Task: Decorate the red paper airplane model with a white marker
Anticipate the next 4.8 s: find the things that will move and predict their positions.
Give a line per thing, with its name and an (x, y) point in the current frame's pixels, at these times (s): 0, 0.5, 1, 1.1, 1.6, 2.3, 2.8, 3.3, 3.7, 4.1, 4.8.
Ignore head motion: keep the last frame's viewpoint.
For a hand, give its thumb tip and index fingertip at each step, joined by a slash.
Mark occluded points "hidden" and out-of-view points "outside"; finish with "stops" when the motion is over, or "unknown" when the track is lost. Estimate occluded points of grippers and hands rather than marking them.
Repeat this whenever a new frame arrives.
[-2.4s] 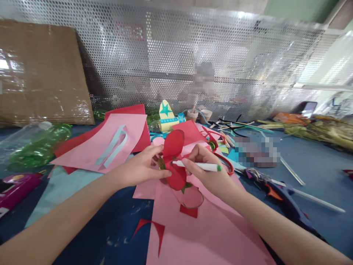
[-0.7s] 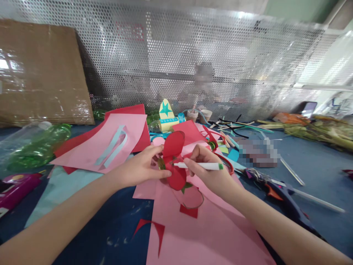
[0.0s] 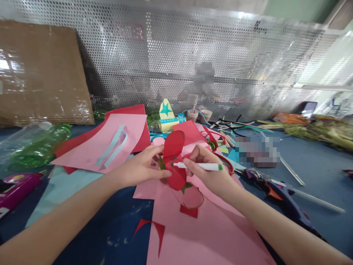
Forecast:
white marker with green end: (198, 166) (198, 166) (198, 165) (197, 166) (199, 166) (204, 160) stops
right hand: (183, 160)/(192, 166) (183, 160)/(193, 166) (183, 161)/(192, 166) (182, 160)/(191, 165) (184, 160)/(194, 166) (191, 155)/(203, 160) stops

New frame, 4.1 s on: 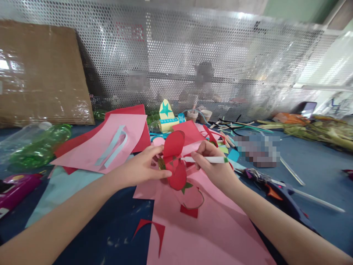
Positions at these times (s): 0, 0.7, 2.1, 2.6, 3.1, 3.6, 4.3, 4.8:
white marker with green end: (204, 159) (204, 159) (200, 165) stops

